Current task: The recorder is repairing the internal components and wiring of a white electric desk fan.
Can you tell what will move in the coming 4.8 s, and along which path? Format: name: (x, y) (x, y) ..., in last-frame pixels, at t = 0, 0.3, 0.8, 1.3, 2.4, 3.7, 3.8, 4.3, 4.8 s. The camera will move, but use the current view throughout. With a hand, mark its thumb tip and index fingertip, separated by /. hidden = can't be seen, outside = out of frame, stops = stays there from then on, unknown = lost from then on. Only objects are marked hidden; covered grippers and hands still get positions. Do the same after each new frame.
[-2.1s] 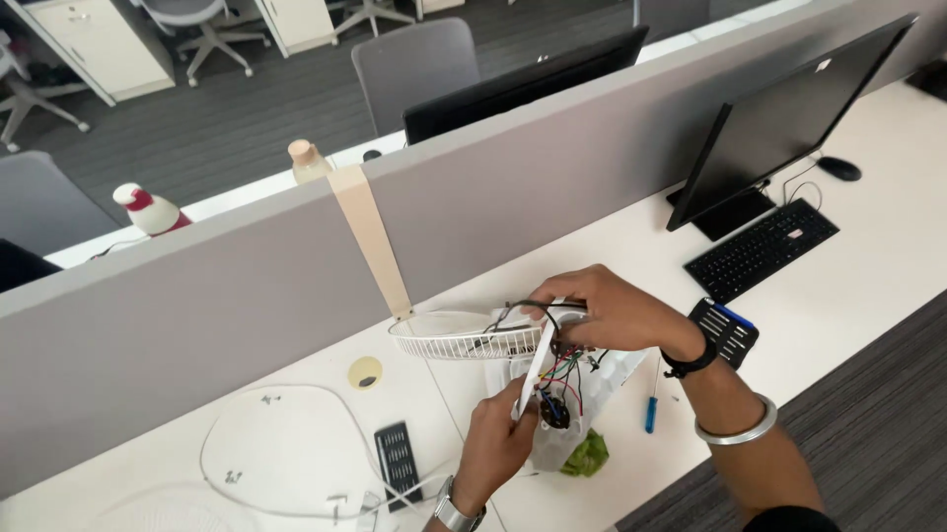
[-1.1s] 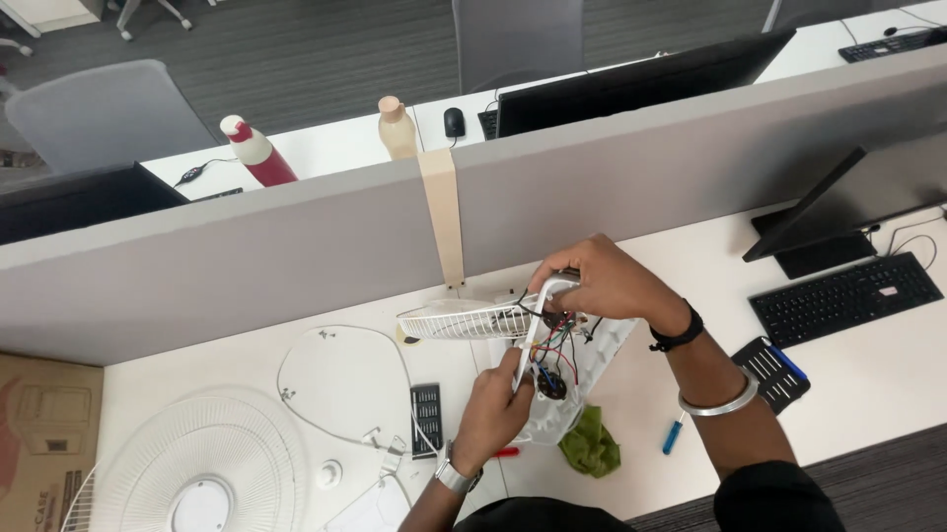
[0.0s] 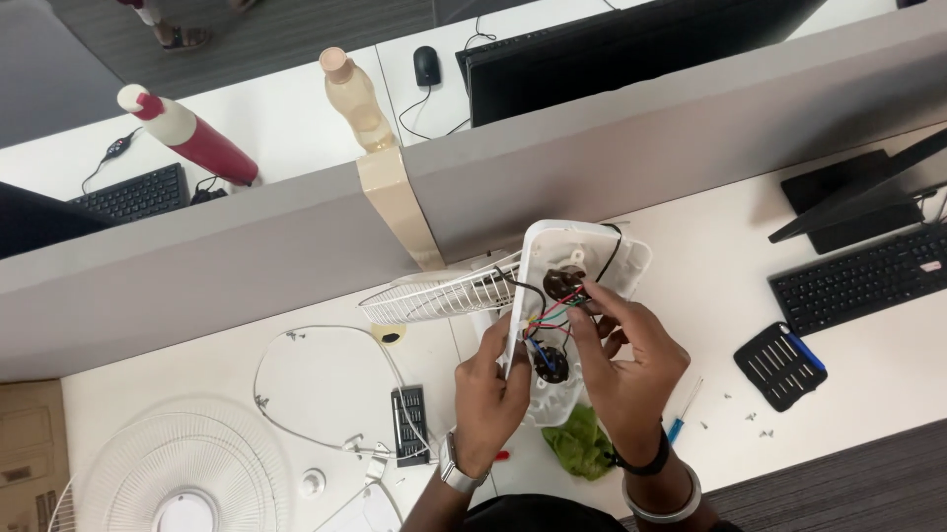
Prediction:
white desk fan body with open base: (562, 313) (566, 311) (567, 306) (562, 338) (584, 521) outside outside outside outside
dark round switch contact plate with wires: (565, 282) (590, 284) (572, 279) (567, 304) (614, 515) outside outside outside (605, 516)
rotary switch with white plastic body: (550, 364) (555, 360) (552, 356) (550, 384) outside outside outside outside outside
left hand: (519, 353)/(516, 309) (521, 346)/(514, 304) (522, 341)/(515, 299) (520, 371)/(518, 326) outside/(571, 514) (554, 516)/outside (554, 519)/outside (548, 506)/(618, 520) (541, 476)/(618, 509)
right hand: (569, 309)/(591, 280) (602, 307)/(621, 281) (592, 291)/(607, 279) (584, 311)/(597, 286) (635, 527)/(651, 521) outside outside outside (634, 525)/(650, 515)

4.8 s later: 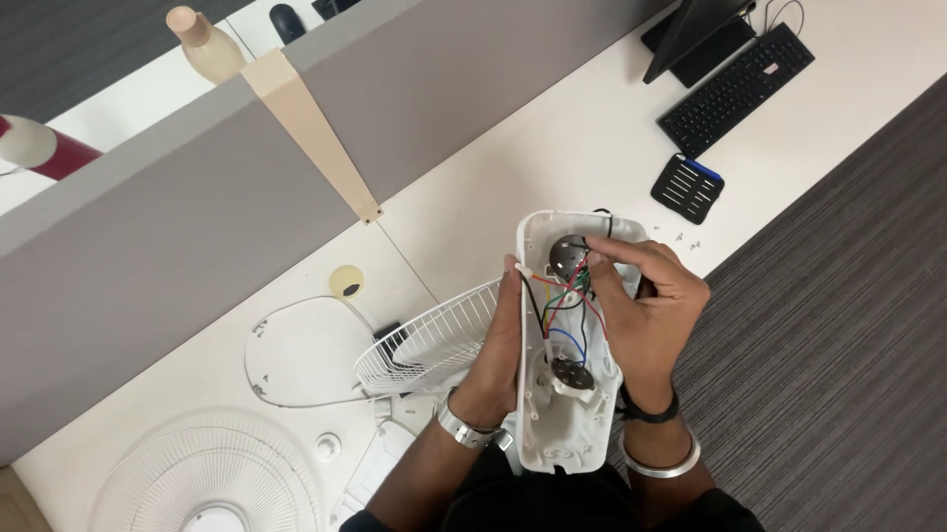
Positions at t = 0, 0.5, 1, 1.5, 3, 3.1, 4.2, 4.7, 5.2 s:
white desk fan body with open base: (570, 340) (567, 344) (561, 341) (560, 342) (561, 345) (562, 345) (562, 346) (561, 345) (556, 357)
dark round switch contact plate with wires: (570, 257) (569, 259) (563, 276) (557, 274) (554, 276) (552, 274) (557, 278) (557, 277) (573, 311)
rotary switch with white plastic body: (573, 375) (572, 378) (564, 385) (563, 382) (565, 385) (565, 383) (563, 386) (564, 387) (558, 402)
left hand: (510, 262)/(585, 269) (516, 324)/(566, 322) (508, 309)/(568, 303) (510, 313)/(578, 321) (511, 317)/(571, 321) (512, 318)/(570, 320) (513, 317)/(572, 313) (512, 321)/(573, 317) (503, 333)/(570, 333)
right hand: (595, 254)/(602, 232) (591, 256)/(595, 236) (583, 277)/(582, 257) (576, 284)/(573, 253) (574, 286)/(567, 258) (572, 284)/(566, 255) (572, 290)/(573, 253) (575, 287)/(573, 245) (588, 327)/(591, 289)

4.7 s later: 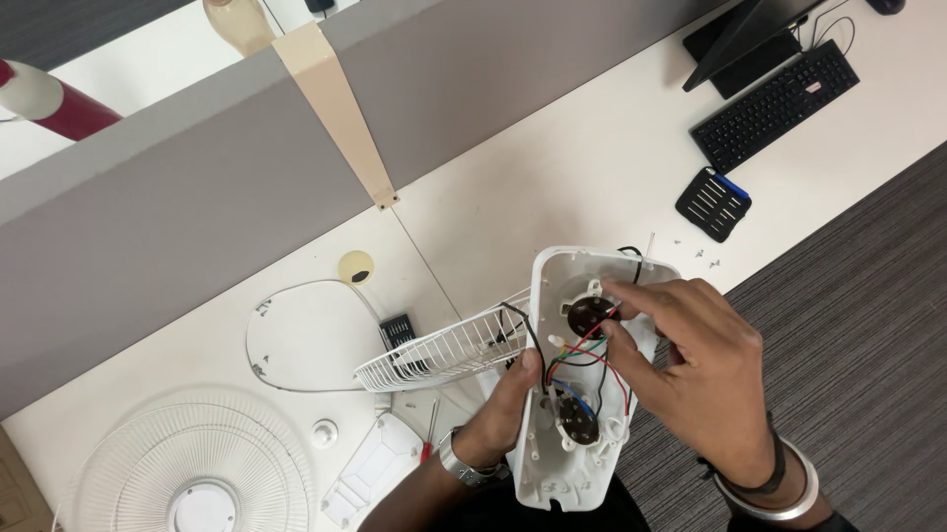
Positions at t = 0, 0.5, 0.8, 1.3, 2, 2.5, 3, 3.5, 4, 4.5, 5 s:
dark round switch contact plate with wires: (589, 316) (600, 352) (593, 351) (591, 351) (584, 328) (588, 321) (581, 321) stops
right hand: (607, 328)/(610, 286) (614, 369)/(623, 331) (601, 360)/(600, 320) (604, 364)/(604, 316) (605, 335)/(608, 303) (606, 331)/(615, 294) (600, 329)/(606, 297) (599, 330)/(607, 299) (593, 326)/(595, 291) stops

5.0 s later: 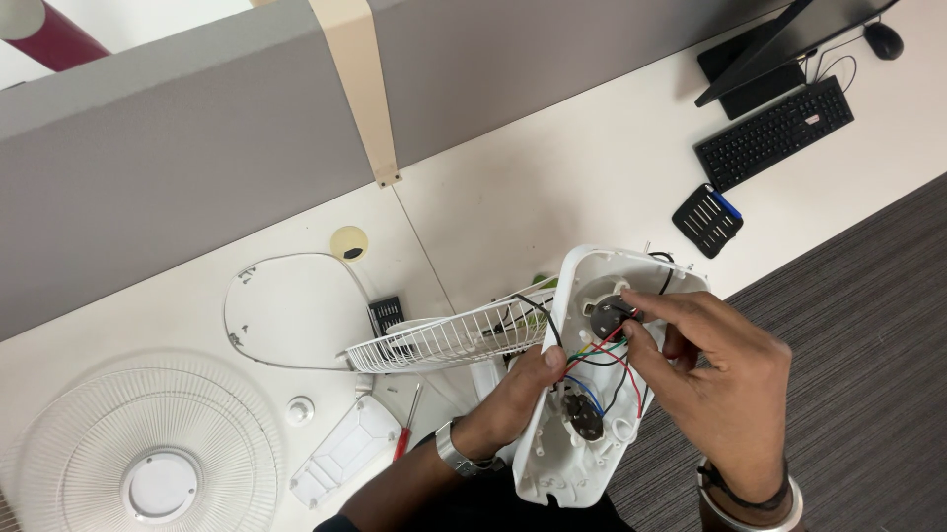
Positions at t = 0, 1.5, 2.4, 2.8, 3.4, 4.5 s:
dark round switch contact plate with wires: (611, 316) (607, 315) (605, 314) (604, 314) (647, 382) (610, 319)
right hand: (627, 328)/(632, 289) (623, 325)/(629, 287) (620, 326)/(629, 288) (621, 326)/(628, 288) (666, 393)/(682, 371) (632, 330)/(645, 302)

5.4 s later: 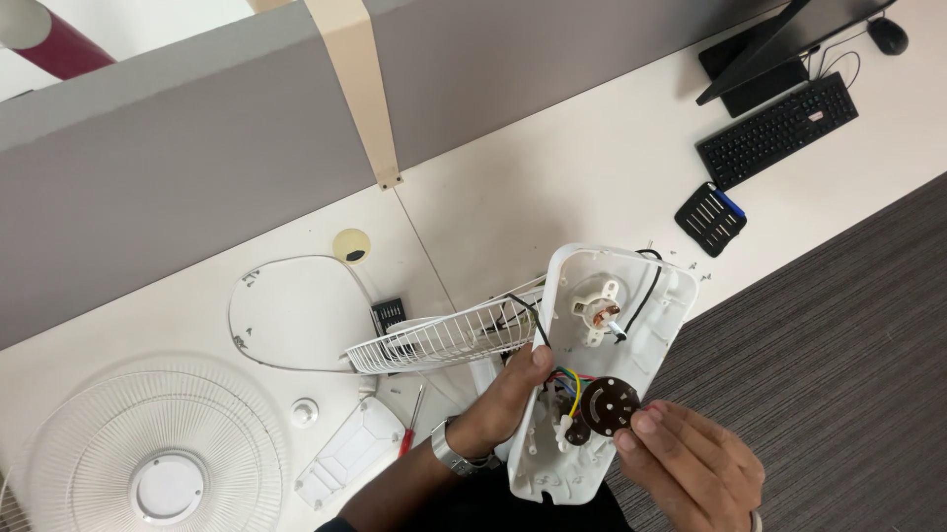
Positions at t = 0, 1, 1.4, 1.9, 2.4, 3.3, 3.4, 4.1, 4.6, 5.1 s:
dark round switch contact plate with wires: (610, 405) (608, 407) (609, 382) (603, 408) (613, 369) (602, 325) (603, 325) (621, 352) (617, 335) (604, 325)
rotary switch with white plastic body: (574, 429) (572, 429) (567, 426) (560, 431) (572, 415) (580, 414) (580, 413) (572, 410) (569, 404) (567, 399)
right hand: (621, 429)/(635, 439) (616, 418)/(623, 434) (616, 400)/(638, 403) (595, 432)/(630, 423) (610, 414)/(606, 354) (590, 361)/(611, 310) (591, 361)/(614, 310) (621, 379)/(626, 342) (647, 348)/(628, 315) (633, 419)/(661, 403)

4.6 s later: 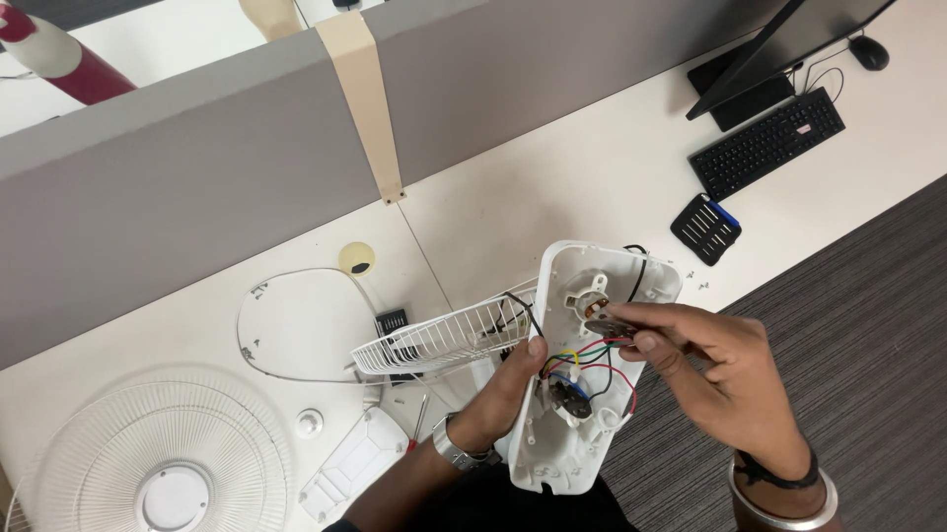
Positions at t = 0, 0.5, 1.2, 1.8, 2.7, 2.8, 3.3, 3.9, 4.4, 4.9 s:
white desk fan body with open base: (577, 366) (577, 361) (583, 338) (558, 332) (564, 341) (563, 339) (561, 337) (566, 340) (562, 334) (556, 333)
dark round switch contact plate with wires: (611, 327) (600, 322) (594, 269) (549, 250) (559, 260) (546, 262) (542, 269) (556, 279) (553, 260) (552, 259)
rotary switch with white plastic body: (570, 400) (568, 395) (603, 382) (583, 312) (613, 307) (629, 324) (614, 379) (612, 406) (605, 365) (601, 362)
left hand: (538, 336)/(588, 349) (534, 332)/(584, 347) (537, 295)/(593, 298) (510, 274)/(584, 287) (515, 290)/(588, 285) (515, 291)/(586, 289) (490, 295)/(578, 295) (493, 296)/(580, 303) (490, 291)/(575, 290) (487, 292)/(573, 284)
right hand: (640, 337)/(621, 307) (631, 408)/(656, 390) (619, 372)/(630, 366) (594, 281)/(592, 286) (619, 277)/(607, 275) (624, 289)/(619, 293) (637, 374)/(652, 401) (646, 419)/(662, 438) (631, 346)/(633, 324) (627, 343)/(626, 329)

